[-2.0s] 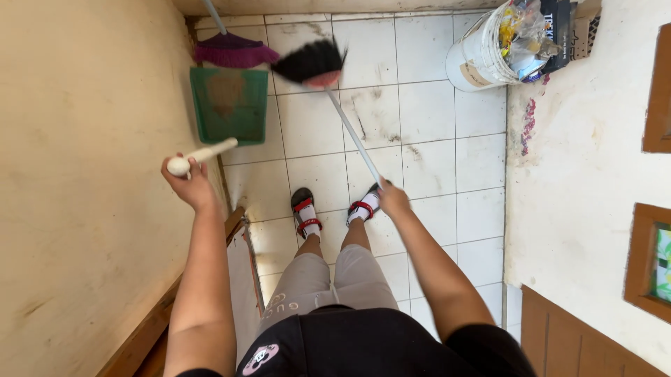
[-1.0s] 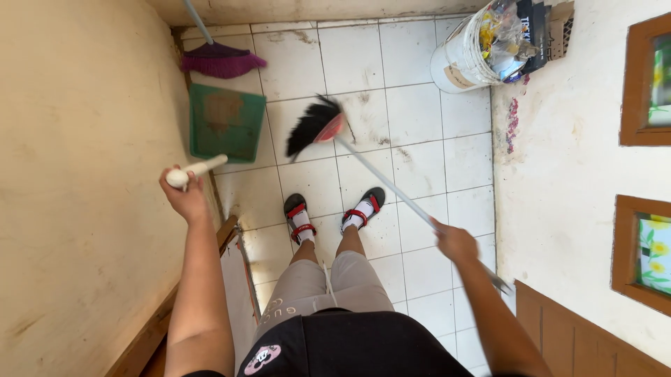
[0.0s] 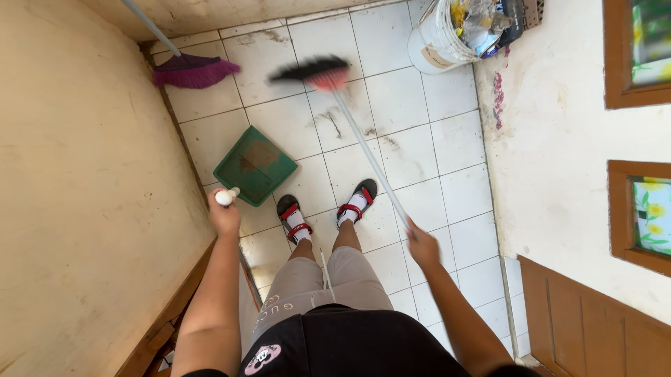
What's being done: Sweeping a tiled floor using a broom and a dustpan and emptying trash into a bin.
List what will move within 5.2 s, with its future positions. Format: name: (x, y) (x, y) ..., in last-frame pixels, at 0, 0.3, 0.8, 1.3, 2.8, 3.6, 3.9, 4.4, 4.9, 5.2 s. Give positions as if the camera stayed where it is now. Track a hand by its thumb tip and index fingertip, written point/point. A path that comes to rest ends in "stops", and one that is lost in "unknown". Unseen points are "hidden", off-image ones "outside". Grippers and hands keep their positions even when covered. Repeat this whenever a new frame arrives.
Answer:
black-bristled broom with red head and gray handle: (329, 80) (291, 77) (395, 77) (378, 140) (349, 165) (366, 149) (365, 145) (355, 152) (327, 164) (385, 116)
green dustpan with white handle: (255, 167) (253, 168) (281, 158) (292, 168) (311, 168) (306, 167) (288, 179) stops
left hand: (232, 199)/(222, 191) (237, 198)/(229, 188) (262, 186)/(257, 175) (268, 186)/(263, 175) (295, 173)/(282, 168) (276, 184)/(264, 177) (263, 189)/(251, 184) stops
right hand: (408, 232)/(407, 216) (367, 193)/(362, 180) (410, 228)/(412, 216) (380, 271)/(382, 256) (380, 297)/(380, 285) (388, 286)/(391, 272) (373, 257)/(376, 251) (380, 289)/(383, 274) (380, 305)/(378, 289) (387, 227)/(394, 216)

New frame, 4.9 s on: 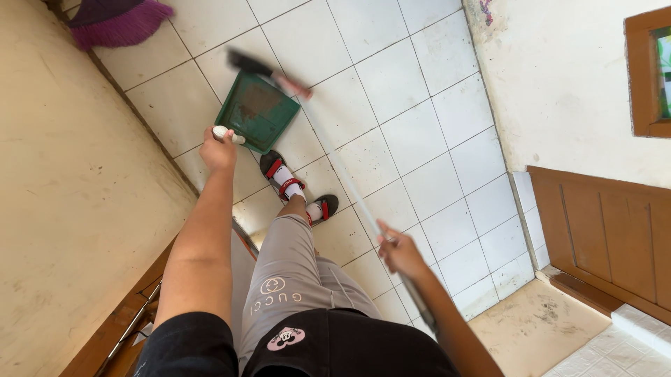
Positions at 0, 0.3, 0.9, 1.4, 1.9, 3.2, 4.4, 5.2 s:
black-bristled broom with red head and gray handle: (292, 87) (354, 6) (295, 78) outside (310, 59) (439, 98) (358, 100) (394, 95)
green dustpan with white handle: (258, 112) (260, 112) (257, 112) (257, 107) (258, 107) (250, 134) (252, 127) outside
left hand: (231, 130)/(216, 128) (237, 133)/(219, 129) (236, 136)/(219, 135) (237, 138)/(219, 137) (238, 135)/(220, 133) (206, 155)/(191, 150) (213, 151)/(197, 144) outside
right hand: (379, 238)/(378, 221) (380, 151)/(387, 137) (379, 225)/(379, 206) (364, 123)/(359, 129) (391, 248)/(388, 244) (408, 199)/(406, 197) (414, 239)/(404, 224) (431, 147)/(427, 146)

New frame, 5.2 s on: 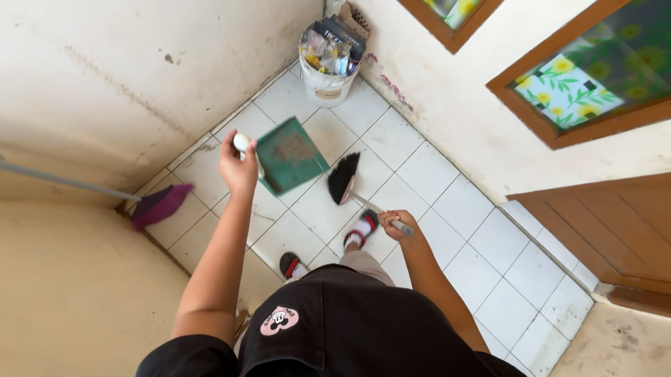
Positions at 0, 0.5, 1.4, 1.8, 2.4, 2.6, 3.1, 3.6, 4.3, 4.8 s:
black-bristled broom with red head and gray handle: (348, 190) (361, 172) (361, 154) (363, 152) (364, 152) (364, 149) (367, 137) (376, 119) (375, 128) (365, 95)
green dustpan with white handle: (288, 156) (321, 15) outside (323, 3) outside outside outside outside outside (279, 34)
left hand: (254, 142)/(237, 133) (310, 35)/(296, 18) (347, 76)/(346, 61) (344, 70)/(332, 68) (349, 84)/(327, 60) (354, 85)/(334, 56) (350, 85)/(337, 52) (349, 83)/(336, 48) (343, 74)/(321, 50) (295, 153)/(287, 141)
right hand: (387, 210)/(384, 211) (417, 176)/(414, 178) (411, 169)/(408, 169) (408, 167)/(404, 169) (412, 172)/(408, 173) (409, 168)/(405, 170) (401, 130)/(395, 134) (401, 125)/(396, 124) (400, 143)/(398, 145) (417, 139)/(415, 139)

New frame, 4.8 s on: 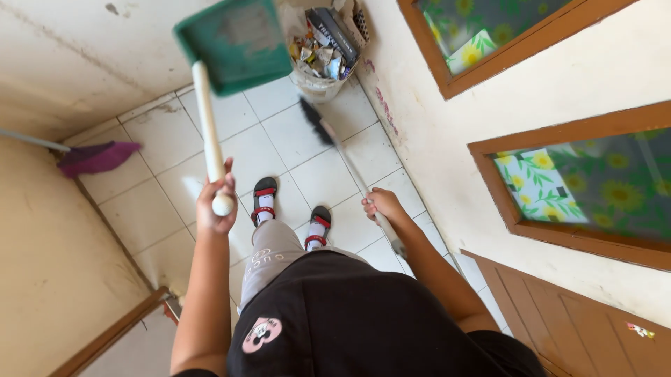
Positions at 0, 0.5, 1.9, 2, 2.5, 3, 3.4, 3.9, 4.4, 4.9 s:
black-bristled broom with red head and gray handle: (326, 131) (357, 105) (363, 211) (358, 218) (229, 208) (182, 229) (183, 247) (118, 284) (116, 292) (155, 296)
green dustpan with white handle: (234, 44) (216, 183) (232, 318) (232, 321) (218, 325) (198, 333) (185, 341) (178, 360) (181, 368) (177, 366)
left hand: (221, 184)/(220, 164) (190, 257)/(198, 243) (222, 355)/(223, 344) (220, 356)/(220, 349) (210, 364)/(197, 363) outside outside outside stops
right hand: (367, 194)/(366, 193) (373, 197)/(378, 183) (368, 294)/(365, 295) (360, 289)/(357, 293) (294, 310)/(297, 297) (275, 289)/(274, 273) (314, 317)/(311, 301) (238, 304)/(228, 292) (272, 316)/(263, 306) (276, 295)/(268, 284)

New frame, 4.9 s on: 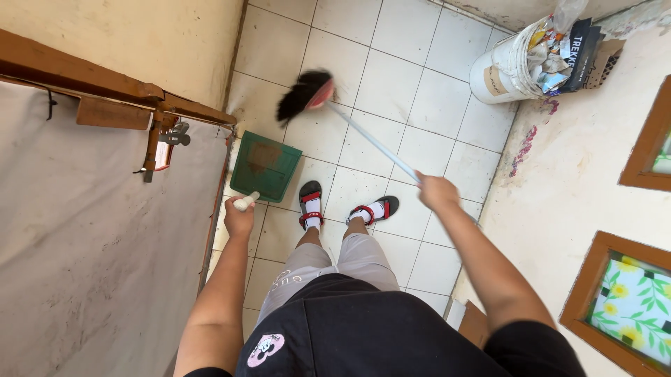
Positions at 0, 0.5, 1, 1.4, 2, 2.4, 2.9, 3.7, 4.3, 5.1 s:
black-bristled broom with red head and gray handle: (321, 95) (302, 56) (324, 113) (373, 39) (396, 91) (448, 113) (394, 61) (378, 70) (353, 120) (362, 120)
green dustpan with white handle: (265, 168) (268, 170) (267, 177) (280, 169) (305, 147) (311, 134) (311, 135) (310, 125) (309, 127) (315, 129)
left hand: (254, 204)/(239, 199) (253, 209)/(237, 205) (256, 209)/(241, 204) (268, 202)/(255, 196) (290, 177)/(278, 167) (295, 151)/(289, 145) (299, 138)/(291, 132) (298, 131)/(290, 124) (293, 134)/(283, 125) (286, 141)/(275, 130)
right hand: (421, 187)/(416, 173) (355, 159)/(356, 149) (435, 207)/(424, 189) (428, 167)/(428, 155) (445, 232)/(446, 221) (426, 198)/(426, 195) (421, 197)/(425, 186) (424, 217)/(427, 203) (416, 236)/(416, 223) (423, 250)/(423, 234)

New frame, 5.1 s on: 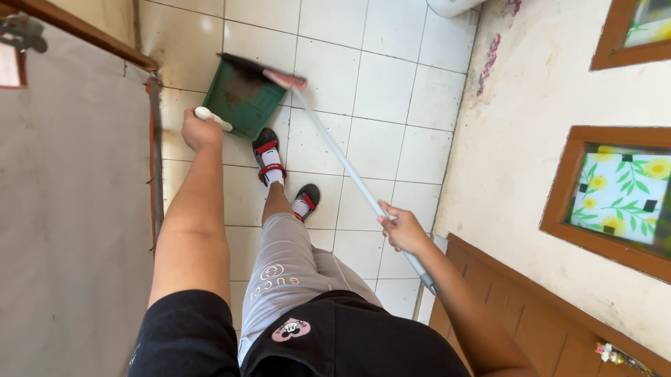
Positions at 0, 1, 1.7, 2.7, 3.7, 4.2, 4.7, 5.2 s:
black-bristled broom with red head and gray handle: (285, 80) (284, 58) (274, 96) (313, 135) (255, 189) (296, 153) (243, 176) (253, 185)
green dustpan with white handle: (244, 97) (235, 150) (235, 155) (227, 189) (219, 206) (221, 208) (220, 209) (218, 214)
left hand: (212, 118)/(196, 107) (213, 166)/(199, 159) (215, 169)/(198, 162) (208, 216)/(196, 205) (203, 233)/(190, 225) (205, 243)/(195, 236) (197, 252)/(187, 244) (195, 257)/(184, 248)
right hand: (378, 218)/(378, 200) (364, 199)/(367, 180) (372, 230)/(372, 211) (362, 249)/(368, 234) (342, 301)/(343, 281) (347, 274)/(353, 265) (348, 308)/(350, 285) (330, 302)/(332, 283)

